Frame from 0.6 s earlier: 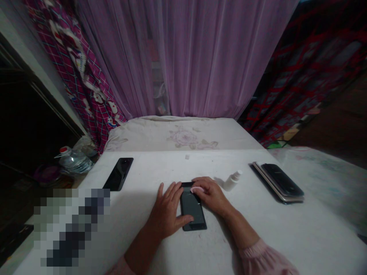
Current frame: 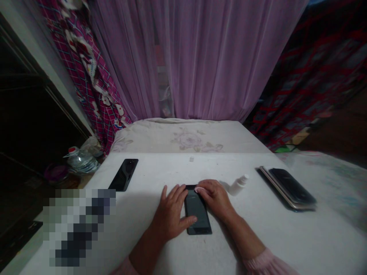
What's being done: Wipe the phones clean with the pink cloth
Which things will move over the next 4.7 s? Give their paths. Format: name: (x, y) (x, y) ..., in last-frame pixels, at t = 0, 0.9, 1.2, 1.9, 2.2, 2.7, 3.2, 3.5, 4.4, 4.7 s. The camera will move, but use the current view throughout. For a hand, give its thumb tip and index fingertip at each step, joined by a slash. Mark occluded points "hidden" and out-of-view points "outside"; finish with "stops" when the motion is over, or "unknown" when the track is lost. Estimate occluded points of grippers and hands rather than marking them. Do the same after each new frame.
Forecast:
small pink cloth: (200, 189) (199, 189) (204, 198) (199, 188) (202, 194) (203, 195) (200, 187) (203, 195) (199, 189) (202, 192)
right hand: (197, 188)/(195, 189) (198, 188)/(196, 189) (199, 197)/(198, 198) (198, 187)/(196, 188) (199, 193)/(197, 194) (199, 195)/(196, 195) (199, 186)/(196, 188) (199, 195)/(197, 197) (198, 187)/(195, 188) (199, 191)/(197, 193)

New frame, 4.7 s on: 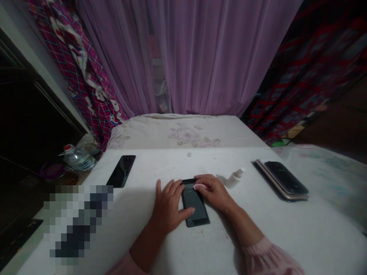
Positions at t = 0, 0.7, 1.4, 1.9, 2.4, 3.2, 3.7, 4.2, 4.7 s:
small pink cloth: (199, 186) (198, 183) (202, 190) (197, 184) (203, 196) (197, 183) (204, 197) (197, 183) (200, 190)
right hand: (196, 185)/(194, 187) (196, 182)/(194, 184) (198, 191)/(196, 193) (196, 182)/(193, 183) (199, 199)/(197, 199) (195, 182)/(193, 184) (199, 200)/(198, 200) (196, 182)/(193, 183) (196, 191)/(195, 192)

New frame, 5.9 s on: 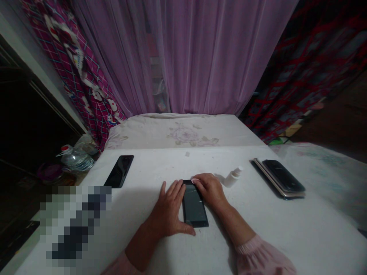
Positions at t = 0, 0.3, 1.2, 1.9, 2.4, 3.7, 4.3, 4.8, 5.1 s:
black rectangular smartphone: (194, 203) (197, 203) (195, 198) (197, 199) (198, 201) (200, 203) (201, 205) stops
small pink cloth: (194, 180) (196, 180) (195, 182) (198, 185) (197, 179) (195, 186) (194, 182) (191, 181) (189, 187)
left hand: (196, 237)/(188, 186) (196, 241)/(189, 186) (198, 232)/(192, 191) (199, 231)/(193, 191) (200, 233)/(194, 192) (200, 237)/(195, 194) (200, 237)/(197, 198) (201, 240)/(200, 202) (202, 240)/(200, 201)
right hand: (194, 180)/(192, 180) (195, 179)/(193, 180) (194, 181)/(192, 182) (196, 184)/(193, 185) (196, 179)/(194, 180) (192, 184)/(190, 186) (193, 182)/(190, 183) (191, 180)/(189, 181) (189, 186)/(186, 187)

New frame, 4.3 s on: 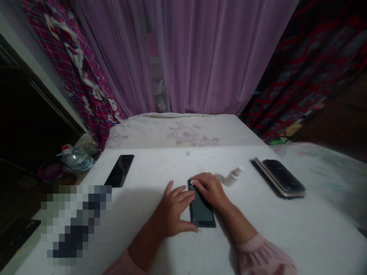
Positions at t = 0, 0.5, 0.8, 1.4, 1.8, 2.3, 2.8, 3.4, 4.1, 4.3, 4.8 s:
black rectangular smartphone: (201, 204) (202, 206) (202, 207) (201, 200) (201, 200) (201, 201) (200, 200) (200, 200) (198, 196) (191, 190) (189, 192)
small pink cloth: (194, 182) (191, 180) (190, 187) (196, 186) (194, 180) (201, 190) (199, 185) (198, 180) (202, 174) (201, 174) (196, 179)
left hand: (201, 236)/(197, 197) (202, 239)/(200, 201) (202, 239)/(200, 200) (200, 228)/(197, 197) (200, 228)/(197, 198) (200, 226)/(197, 197) (200, 227)/(197, 198) (200, 227)/(197, 198) (201, 226)/(195, 195) (199, 218)/(189, 191) (188, 206)/(176, 177)
right hand: (193, 181)/(190, 182) (191, 180)/(189, 181) (189, 186)/(186, 187) (194, 184)/(191, 185) (193, 179)/(190, 180) (197, 189)/(195, 191) (197, 184)/(193, 185) (196, 180)/(193, 180) (203, 173)/(200, 174) (202, 174)/(199, 175) (196, 177)/(192, 180)

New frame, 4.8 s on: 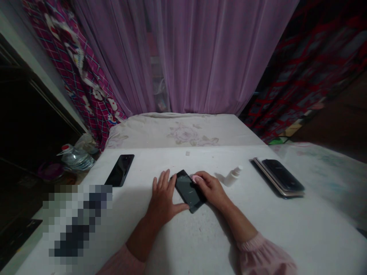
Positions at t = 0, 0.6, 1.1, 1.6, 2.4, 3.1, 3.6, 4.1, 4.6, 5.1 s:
black rectangular smartphone: (189, 191) (190, 190) (183, 186) (185, 190) (188, 191) (188, 192) (188, 192) (190, 190) stops
small pink cloth: (196, 178) (202, 179) (197, 178) (193, 180) (193, 174) (187, 170) (183, 178) (192, 174) (196, 176) (195, 179)
left hand: (188, 205)/(176, 176) (184, 195)/(176, 184) (181, 195)/(175, 179) (192, 208)/(181, 181) (194, 215)/(183, 183) (195, 216)/(182, 184) (195, 213)/(182, 183) (196, 210)/(182, 184) (196, 211)/(184, 184) (192, 210)/(186, 184)
right hand: (195, 177)/(192, 180) (204, 179)/(204, 184) (197, 176)/(196, 178) (194, 180)/(190, 179) (192, 174)/(190, 174) (188, 169)/(187, 170) (185, 176)/(182, 176) (193, 173)/(190, 173) (197, 176)/(194, 175) (197, 178)/(193, 178)

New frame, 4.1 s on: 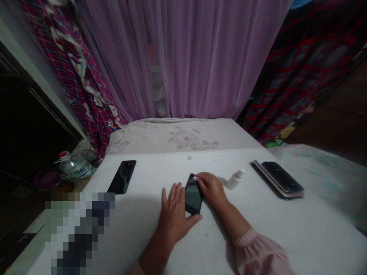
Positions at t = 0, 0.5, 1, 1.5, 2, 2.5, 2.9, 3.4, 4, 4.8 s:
small pink cloth: (196, 178) (199, 181) (199, 183) (199, 182) (198, 184) (191, 181) (191, 181) (192, 186) (193, 188) (190, 180)
right hand: (196, 177)/(193, 177) (201, 181)/(197, 179) (200, 183)/(196, 183) (199, 180)/(196, 182) (197, 183)/(194, 184) (191, 179)/(189, 180) (192, 180)/(189, 181) (191, 185)/(189, 184) (192, 187)/(190, 186) (191, 178)/(189, 179)

